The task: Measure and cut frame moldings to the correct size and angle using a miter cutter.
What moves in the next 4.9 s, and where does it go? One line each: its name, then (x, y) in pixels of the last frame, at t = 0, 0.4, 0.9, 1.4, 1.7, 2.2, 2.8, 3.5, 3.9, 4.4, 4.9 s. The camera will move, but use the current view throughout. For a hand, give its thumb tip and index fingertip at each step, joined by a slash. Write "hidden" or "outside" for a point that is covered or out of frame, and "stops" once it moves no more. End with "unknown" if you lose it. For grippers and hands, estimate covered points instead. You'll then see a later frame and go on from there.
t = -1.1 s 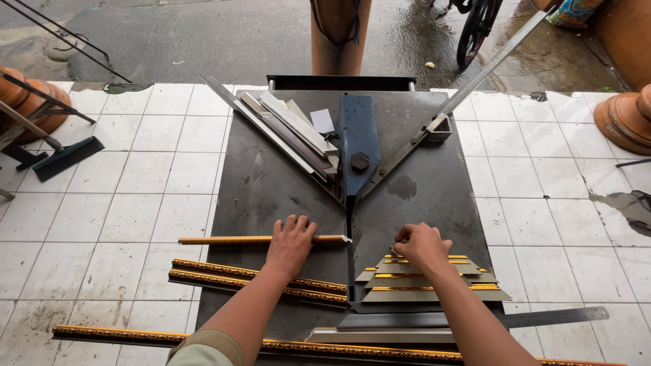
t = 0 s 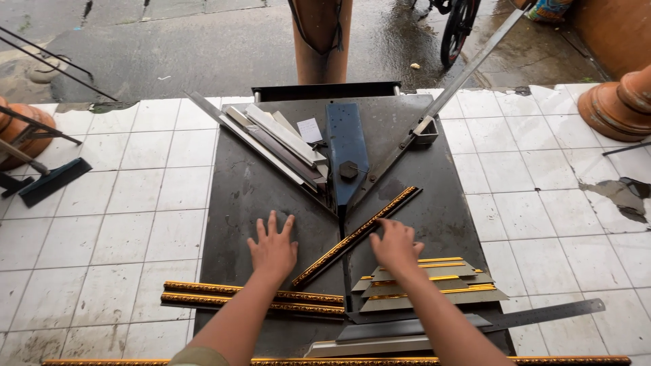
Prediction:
black and gold molding strip: (354, 237) (354, 219) (371, 198) (372, 195) (372, 189) (372, 184) (372, 193) (376, 189) (376, 185) (376, 182) (373, 161)
small gold molding offcut: hidden hidden hidden hidden hidden hidden (333, 235) (334, 258) (310, 231) stops
dark sliding miter cutter table: (342, 222) (342, 222) (340, 215) (340, 213) (340, 207) (341, 202) (339, 213) (337, 213) (337, 213) (338, 210) (336, 188)
left hand: (294, 244)/(291, 219) (297, 243)/(293, 215) (296, 246)/(293, 213) (296, 244)/(292, 212) (297, 237)/(293, 206) (298, 233)/(294, 203) (315, 235)/(306, 223) (335, 267)/(329, 273) (304, 235)/(291, 215) (310, 234)/(291, 208) (308, 209)/(291, 185)
right hand: (371, 235)/(379, 222) (365, 225)/(372, 204) (377, 201)/(389, 179) (371, 201)/(390, 177) (370, 194)/(390, 171) (370, 189)/(389, 167) (369, 198)/(388, 176) (363, 202)/(387, 178) (363, 199)/(388, 175) (367, 196)/(388, 171) (364, 173)/(384, 152)

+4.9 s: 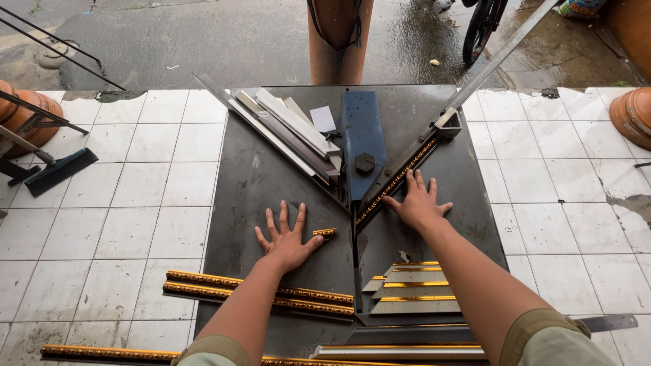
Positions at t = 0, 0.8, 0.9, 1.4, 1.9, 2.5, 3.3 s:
black and gold molding strip: (397, 183) (401, 216) (404, 219) (414, 264) (470, 361) outside outside
small gold molding offcut: (324, 233) (324, 233) (318, 277) (333, 365) outside outside (486, 362)
tiny gray molding scrap: (404, 256) (404, 256) (404, 256) (404, 256) (404, 256) (400, 279) hidden
dark sliding miter cutter table: (353, 209) (353, 242) stops
left hand: (322, 236)/(304, 206) (318, 276)/(314, 250) (316, 286)/(312, 281) outside outside outside (485, 341)/outside
right hand: (386, 197)/(409, 173) (387, 231)/(412, 205) (395, 231)/(415, 210) (425, 262)/(423, 255) outside/(461, 357) (431, 307)/(430, 296) (491, 331)/(484, 334)

